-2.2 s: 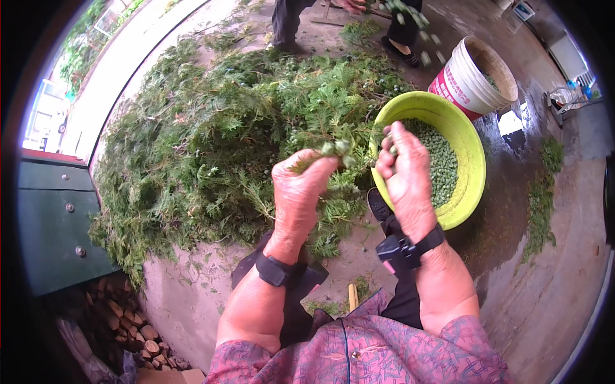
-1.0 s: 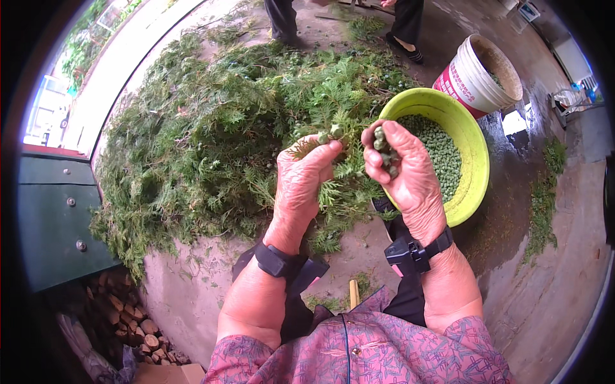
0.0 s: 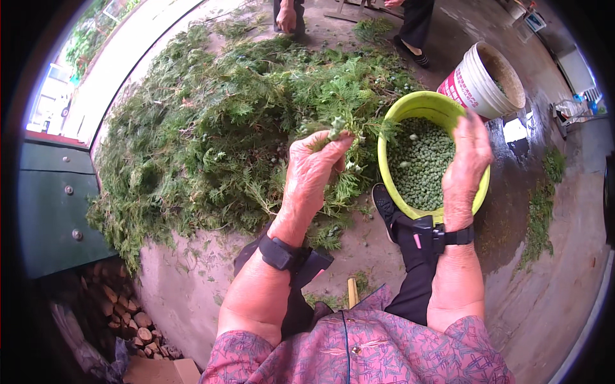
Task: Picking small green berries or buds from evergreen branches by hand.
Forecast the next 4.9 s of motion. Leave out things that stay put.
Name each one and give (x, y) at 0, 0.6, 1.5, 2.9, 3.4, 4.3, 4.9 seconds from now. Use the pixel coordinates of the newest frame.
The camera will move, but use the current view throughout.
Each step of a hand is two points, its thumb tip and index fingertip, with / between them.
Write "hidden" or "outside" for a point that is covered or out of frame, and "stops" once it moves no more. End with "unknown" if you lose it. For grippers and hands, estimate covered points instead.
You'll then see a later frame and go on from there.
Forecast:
evergreen branch: (341, 163) (351, 168) (346, 168) (323, 159) (345, 159) (344, 153) (344, 152)
handful of green berries: hidden hidden hidden (371, 171) (396, 156) (385, 147) hidden
left hand: (346, 137)/(349, 140) (363, 152)/(362, 151) (356, 153)/(357, 156) (315, 122)/(321, 118) (362, 155)/(361, 158) (348, 147)/(348, 143) (357, 151)/(351, 148)
right hand: (462, 119)/(462, 109) (372, 148)/(370, 130) (354, 149)/(355, 130) (360, 149)/(351, 140) (387, 133)/(378, 120) (383, 129)/(373, 128) (367, 134)/(362, 123)

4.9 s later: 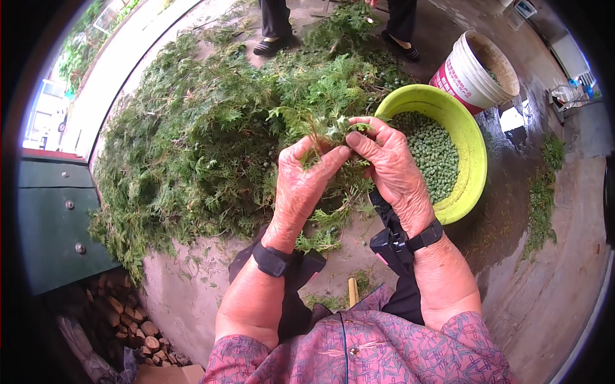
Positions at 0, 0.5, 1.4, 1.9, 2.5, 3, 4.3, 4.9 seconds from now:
evergreen branch: (329, 154) (325, 155) (328, 157) (322, 159) (329, 158) (322, 160) (329, 182) (329, 278)
handful of green berries: hidden hidden hidden (394, 130) (390, 131) (386, 131) (405, 154) (383, 245)
left hand: (342, 152)/(336, 149) (337, 148)/(330, 142) (332, 147)/(331, 145) (327, 144)/(324, 139) (343, 153)/(340, 146) (330, 147)/(330, 144) (330, 159)/(325, 141) (334, 281)/(334, 275)
right hand: (350, 133)/(345, 123) (345, 141)/(347, 128) (352, 138)/(346, 126) (398, 108)/(397, 106) (351, 143)/(346, 133) (382, 112)/(380, 107) (403, 137)/(397, 131) (384, 241)/(382, 231)

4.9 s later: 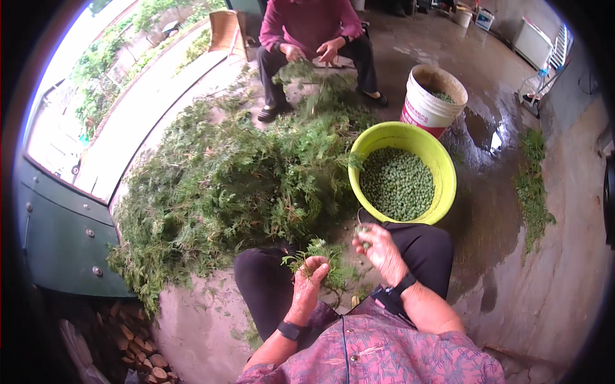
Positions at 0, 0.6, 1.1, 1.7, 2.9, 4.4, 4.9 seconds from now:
evergreen branch: (322, 264) (306, 272) (316, 279) (313, 276) (320, 249) (320, 271) (321, 278)
handful of green berries: (363, 238) (421, 194) hidden hidden hidden hidden hidden
left hand: (326, 265)/(326, 262) (311, 276)/(313, 271) (325, 285)/(327, 282) (322, 283)/(323, 280) (297, 269)/(291, 259) (333, 270)/(335, 268) (334, 278)/(332, 280)
right hand: (363, 233)/(361, 227) (425, 186)/(420, 182) (446, 185)/(444, 176) (435, 182)/(439, 173) (361, 238)/(355, 243) (347, 262)/(346, 250) (337, 276)/(338, 268)

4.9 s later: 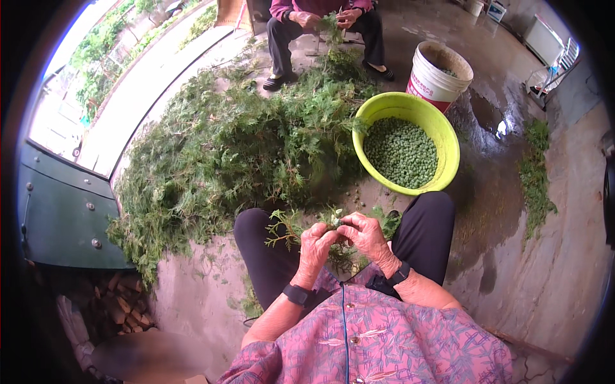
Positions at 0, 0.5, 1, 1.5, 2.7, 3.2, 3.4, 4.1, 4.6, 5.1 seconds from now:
evergreen branch: (322, 233) (320, 232) (322, 236) (324, 237) (306, 236) (312, 235) (312, 233) (288, 186) (345, 191) (355, 187)
left hand: (336, 233)/(333, 236) (336, 224)/(337, 226) (342, 232)/(343, 228) (347, 235)/(349, 231) (339, 241)/(336, 246) (343, 234)/(331, 245) (341, 231)/(330, 243) (310, 190)/(307, 181) (318, 209)/(317, 200) (326, 226)/(327, 223)
right hand: (339, 231)/(340, 224) (359, 210)/(355, 203) (346, 224)/(343, 220) (358, 223)/(353, 213) (340, 236)/(340, 233) (403, 183)/(397, 183) (424, 162)/(418, 156) (341, 247)/(336, 234) (359, 211)/(353, 205) (358, 210)/(357, 203)

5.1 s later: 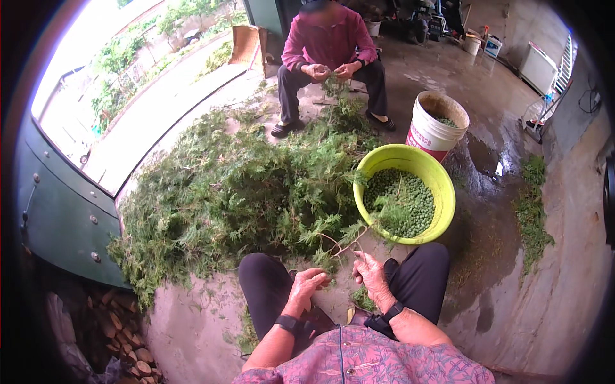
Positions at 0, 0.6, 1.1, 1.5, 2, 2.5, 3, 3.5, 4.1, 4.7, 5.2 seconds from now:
evergreen branch: (354, 238) (358, 242) (359, 237) (359, 235) (346, 240) (321, 251) (331, 259) (329, 263) (324, 261) (333, 270) (346, 271)
left hand: (324, 274)/(326, 271) (308, 265)/(308, 257) (191, 211)/(179, 204) (191, 221)/(179, 211) (328, 273)/(329, 267) (312, 263)/(313, 253) (335, 280)/(339, 274) (329, 272)/(333, 273) (317, 265)/(325, 264) (319, 267)/(326, 267) (336, 288)/(341, 283)
right hand: (355, 260)/(354, 253) (357, 261)/(357, 256) (357, 260)/(357, 253) (361, 256)/(360, 249) (349, 265)/(348, 253) (328, 288)/(325, 269) (344, 268)/(346, 258) (344, 274)/(346, 270) (341, 274)/(340, 266) (356, 255)/(355, 249) (361, 251)/(355, 254)

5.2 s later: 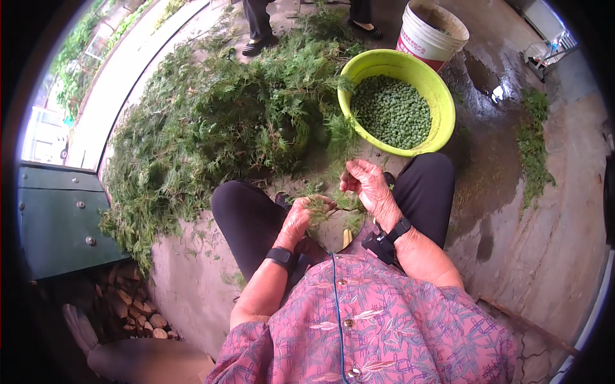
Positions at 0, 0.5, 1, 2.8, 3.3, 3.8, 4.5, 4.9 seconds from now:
evergreen branch: (336, 187) (325, 167) (330, 188) (316, 184) (333, 185) (373, 149) (384, 158) (379, 164)
small evergreen sprig: hidden hidden hidden hidden hidden (293, 149) (294, 148) (270, 151)
left hand: (327, 208)/(332, 201) (316, 180)/(323, 170) (316, 169)/(320, 166) (303, 170)/(301, 176) (403, 247)/(401, 241) (299, 173)/(308, 173) (303, 168)/(299, 161) (280, 163)/(278, 153)
right hand: (352, 162)/(346, 166) (327, 190)/(325, 188) (322, 215)/(318, 209) (354, 171)/(352, 175) (326, 188)/(331, 182) (355, 156)/(348, 153) (361, 160)/(346, 154) (352, 166)/(339, 162)

